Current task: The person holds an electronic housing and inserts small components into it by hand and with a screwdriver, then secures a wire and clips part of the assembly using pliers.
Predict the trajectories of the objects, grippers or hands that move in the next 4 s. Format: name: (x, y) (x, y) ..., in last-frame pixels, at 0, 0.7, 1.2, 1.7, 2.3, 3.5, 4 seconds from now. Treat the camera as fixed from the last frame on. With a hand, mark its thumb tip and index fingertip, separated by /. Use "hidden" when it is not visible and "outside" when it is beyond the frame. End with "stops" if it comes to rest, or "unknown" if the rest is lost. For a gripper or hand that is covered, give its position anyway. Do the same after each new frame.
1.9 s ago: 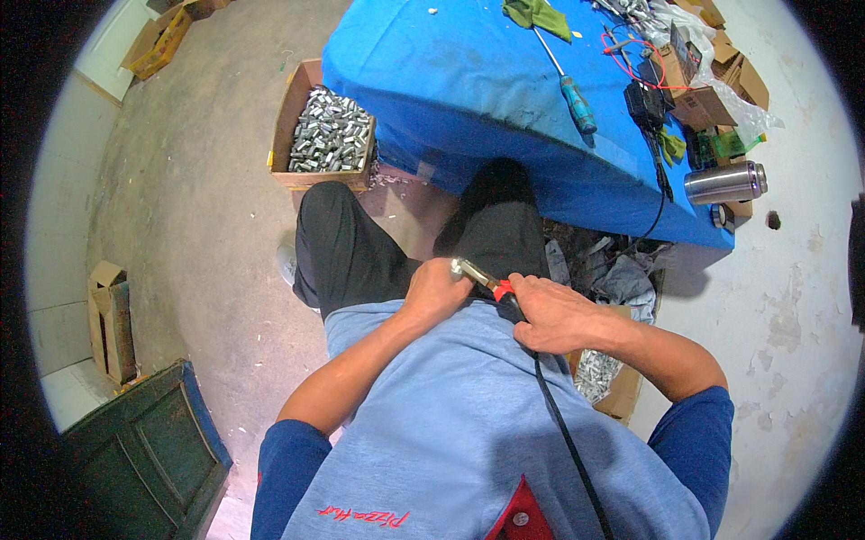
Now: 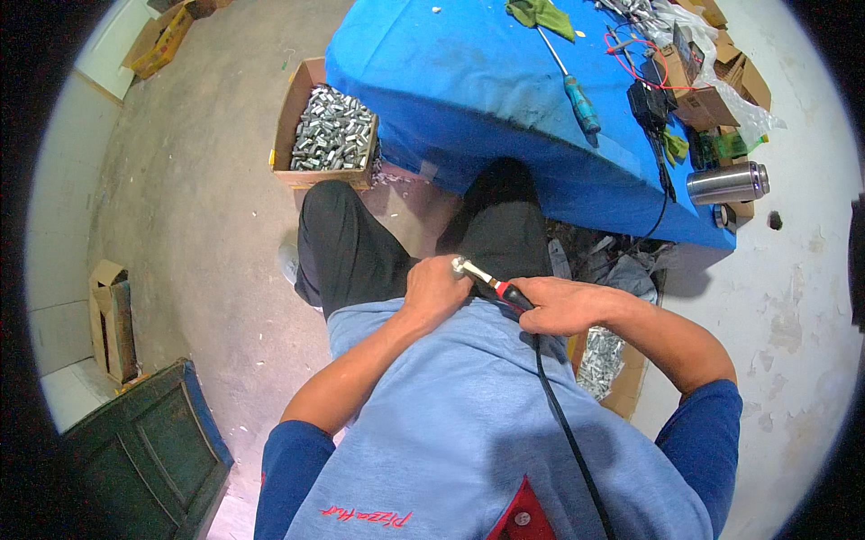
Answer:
right hand: (526, 321)/(519, 305) (523, 317)/(511, 298) (524, 317)/(519, 296) (520, 320)/(522, 294) (525, 319)/(508, 282) (526, 308)/(515, 274) (525, 317)/(519, 283)

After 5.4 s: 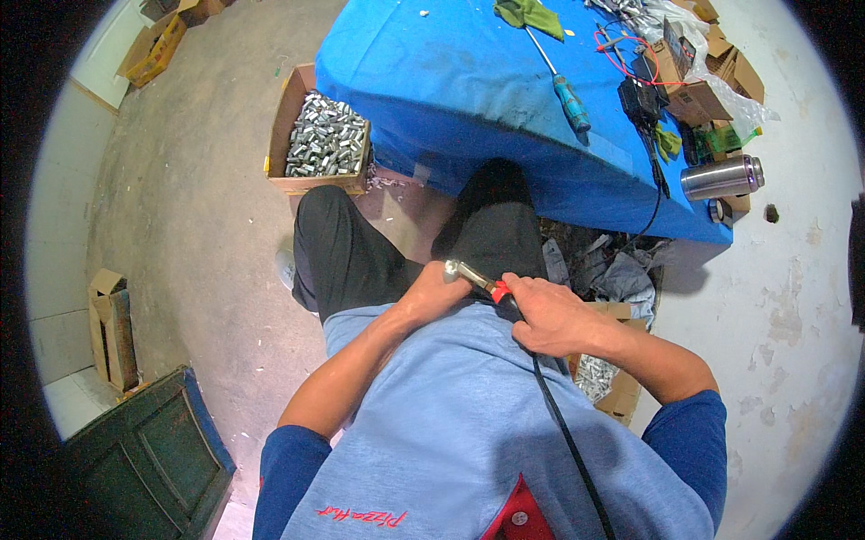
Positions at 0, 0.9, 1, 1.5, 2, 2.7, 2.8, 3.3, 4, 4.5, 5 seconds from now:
red and black pliers: (503, 293) (503, 295) (501, 294) (507, 289) (479, 262) (480, 253) (488, 252) (518, 292) (515, 302) stops
left hand: (471, 278)/(466, 291) (471, 279)/(467, 292) (473, 278)/(468, 291) (473, 282)/(469, 291) (478, 290)/(479, 277) (483, 290)/(479, 292) (481, 289)/(476, 296) (475, 289)/(463, 300) (474, 284)/(473, 295) (477, 289)/(478, 294) (480, 287)/(483, 291)
right hand: (521, 321)/(513, 277) (523, 323)/(510, 281) (521, 323)/(511, 278) (525, 316)/(504, 288) (498, 291)/(463, 248) (493, 281)/(466, 263) (501, 276)/(474, 255) (544, 305)/(506, 295) (532, 331)/(510, 319) (538, 327)/(512, 321) (535, 321)/(513, 319)

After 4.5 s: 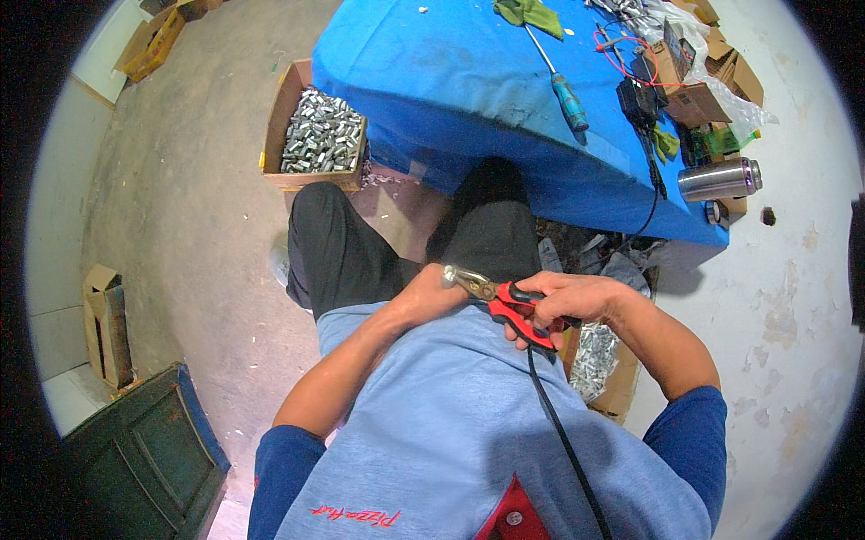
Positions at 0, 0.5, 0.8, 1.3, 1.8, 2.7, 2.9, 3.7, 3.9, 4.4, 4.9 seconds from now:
left hand: (472, 288)/(473, 292) (475, 285)/(479, 289) (474, 285)/(475, 290) (470, 290)/(468, 296) (467, 288)/(465, 291) (468, 286)/(456, 292) stops

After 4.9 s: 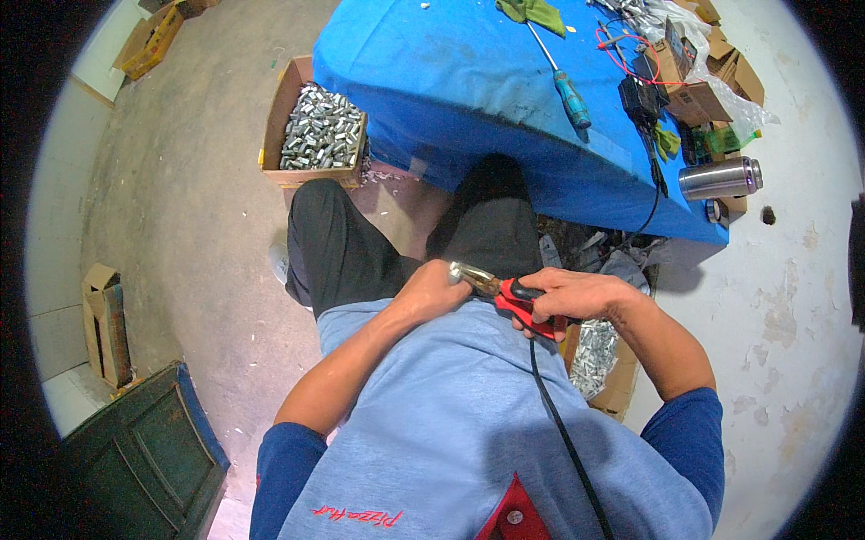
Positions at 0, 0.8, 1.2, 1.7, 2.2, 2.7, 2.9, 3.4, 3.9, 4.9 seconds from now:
red and black pliers: (512, 296) (514, 283) (513, 282) (503, 281) stops
left hand: (467, 284)/(458, 289) (472, 280)/(459, 294) (471, 281)/(458, 296) (472, 277)/(474, 287) (468, 279)/(471, 285) (474, 283)/(475, 291) (474, 285)/(474, 292) (473, 283)/(473, 291) (473, 282)/(472, 291) (476, 287)/(468, 297)
right hand: (536, 321)/(514, 316) (532, 308)/(504, 294) (527, 302)/(517, 275) (523, 301)/(510, 263) (519, 303)/(509, 264) (520, 299)/(505, 265) (517, 301)/(505, 268) stops

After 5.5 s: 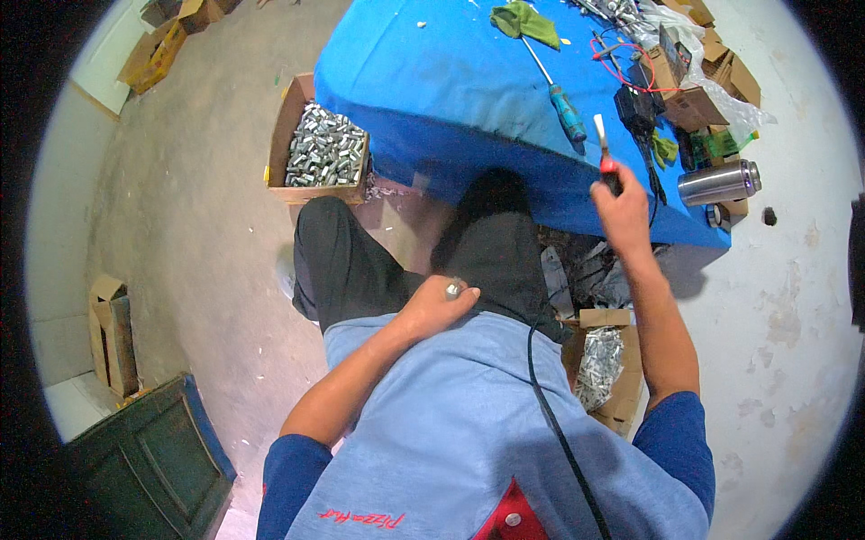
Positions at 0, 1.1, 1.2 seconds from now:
red and black pliers: (610, 170) (613, 142) (613, 142)
small silver metal housing: (454, 288) (485, 279) (487, 277)
left hand: (477, 292)/(454, 309) (489, 293)/(468, 293) (485, 292)/(464, 295)
right hand: (596, 187)/(603, 169) (503, 270)/(498, 269) (506, 270)/(501, 269)

